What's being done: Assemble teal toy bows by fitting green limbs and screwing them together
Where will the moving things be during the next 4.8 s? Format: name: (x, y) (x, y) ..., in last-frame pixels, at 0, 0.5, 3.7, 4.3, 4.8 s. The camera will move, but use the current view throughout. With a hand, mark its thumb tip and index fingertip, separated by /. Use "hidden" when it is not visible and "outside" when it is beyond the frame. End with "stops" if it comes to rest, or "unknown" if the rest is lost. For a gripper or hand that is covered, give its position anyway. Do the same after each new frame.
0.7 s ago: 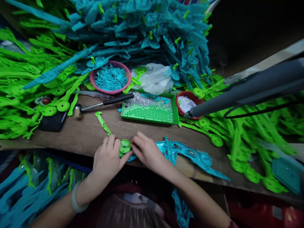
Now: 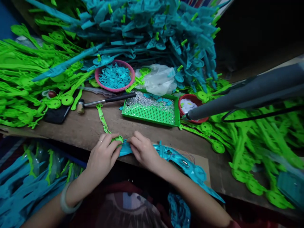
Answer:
teal toy bow body: (164, 153) (164, 152) (172, 158) stops
green limb base half: (105, 127) (111, 126) (115, 133) stops
clear plastic blade insert: hidden hidden (155, 167) (106, 133) (99, 135)
left hand: (119, 146)/(122, 143) (121, 144)/(123, 143) (190, 220)/(184, 200) (114, 139)/(112, 138) (118, 137)/(113, 137)
right hand: (131, 142)/(127, 145) (132, 145)/(127, 147) outside/(147, 227) (118, 162)/(123, 129) (120, 160)/(122, 130)

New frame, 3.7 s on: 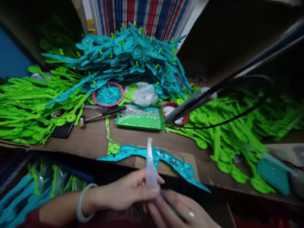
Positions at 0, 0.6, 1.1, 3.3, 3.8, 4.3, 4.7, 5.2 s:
green limb base half: (110, 138) (110, 139) (111, 140) (116, 138) (116, 138) (116, 138) (116, 138) hidden
clear plastic blade insert: (151, 170) (106, 143) (99, 145) (113, 140) stops
green limb cover half: hidden hidden hidden hidden hidden (30, 104) (107, 161) (110, 136)
left hand: (156, 186)/(161, 182) (111, 145)/(110, 145) (114, 143)/(111, 144) (54, 77)/(52, 73) (69, 79)/(69, 75) (30, 106)/(34, 109) (100, 153)/(102, 157) (109, 137)/(113, 135)
right hand: (146, 208)/(135, 204) (116, 165)/(118, 136) (118, 163)/(118, 137) unknown

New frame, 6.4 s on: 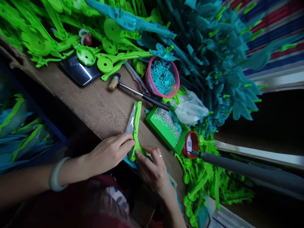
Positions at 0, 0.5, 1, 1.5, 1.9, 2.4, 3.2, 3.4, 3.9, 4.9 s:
teal toy bow body: (170, 180) (170, 180) (170, 180) (163, 179) (167, 181) (168, 183) (175, 187) (174, 187) (177, 190) (177, 186)
clear plastic blade insert: (131, 124) (131, 124) (131, 124) (128, 128) (127, 130) stops
green limb cover half: (136, 130) (134, 129) (134, 128) (136, 134) (138, 140) (138, 140) hidden hidden hidden (135, 124)
gray electric screwdriver: (249, 170) (249, 170) (249, 170) (249, 170) (249, 170) (249, 170) (249, 170) (249, 170) (249, 170) (274, 169)
left hand: (128, 149)/(137, 145) (133, 163)/(141, 151) (136, 162)/(142, 151) unknown
right hand: (141, 161)/(135, 151) (155, 172)/(149, 159) (184, 141)/(170, 156) (181, 187)/(179, 183) (176, 185)/(174, 180) (174, 183)/(172, 182) (188, 186)/(184, 185) (187, 186)/(183, 185) (191, 189)/(185, 186) (222, 153)/(231, 151)

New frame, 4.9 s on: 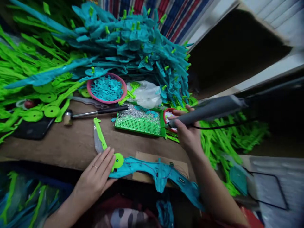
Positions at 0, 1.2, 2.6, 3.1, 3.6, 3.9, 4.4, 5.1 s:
teal toy bow body: (161, 172) (132, 178) (161, 166) stops
green limb cover half: (103, 141) (105, 151) (113, 143) (109, 143) stops
gray electric screwdriver: (209, 111) (213, 128) (165, 100) (150, 176) (161, 102) (150, 98) (147, 113) (149, 106)
left hand: (117, 175)/(116, 156) (116, 184)/(120, 169) (126, 171)/(128, 159) (118, 168)/(125, 159) (124, 172)/(126, 157) (126, 175)/(126, 158) (124, 174)/(126, 161) (125, 174)/(125, 161)

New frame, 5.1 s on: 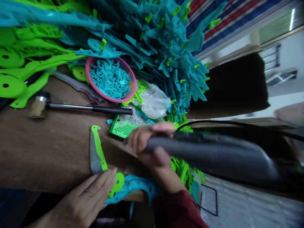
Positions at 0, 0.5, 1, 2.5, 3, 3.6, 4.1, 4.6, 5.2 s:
teal toy bow body: (149, 187) (149, 187) (149, 187) (120, 183) (129, 181) (139, 179) (125, 177) stops
green limb cover half: (102, 158) (102, 157) (100, 164) (70, 152) stops
gray electric screwdriver: (209, 154) (175, 117) (146, 118) (207, 156) stops
green limb base half: hidden hidden hidden hidden hidden (254, 204) (222, 216) outside outside
left hand: (111, 199)/(115, 180) (111, 200)/(116, 181) (108, 203)/(114, 183) (121, 207)/(134, 196) unknown
right hand: (151, 145)/(149, 131) (145, 115)/(149, 110) (99, 123)/(98, 113) (167, 226)/(162, 225) outside outside/(188, 217) outside/(209, 227) outside outside

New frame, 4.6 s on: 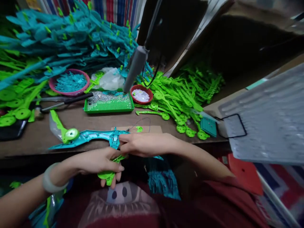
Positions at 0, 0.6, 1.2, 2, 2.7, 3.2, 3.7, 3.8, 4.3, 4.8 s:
green limb base half: (119, 160) (114, 158) (118, 163) (119, 165) (120, 163) (118, 136) (126, 146) (126, 150) (122, 141) (123, 138)
left hand: (130, 170)/(124, 177) (125, 160)/(126, 162) (131, 163)/(122, 174) (133, 164)/(123, 176) (132, 157)/(126, 174) (123, 141)/(125, 152) (129, 149)/(125, 161) (130, 149)/(127, 159) (129, 147)/(131, 152) (128, 140)/(128, 152)
right hand: (128, 151)/(123, 157) (120, 153)/(117, 152) (125, 155)/(120, 148) (126, 157)/(117, 154) (128, 154)/(120, 150) (137, 139)/(137, 143) (131, 144)/(124, 141) (129, 147)/(124, 146) (133, 134)/(135, 141) (130, 127)/(129, 132)

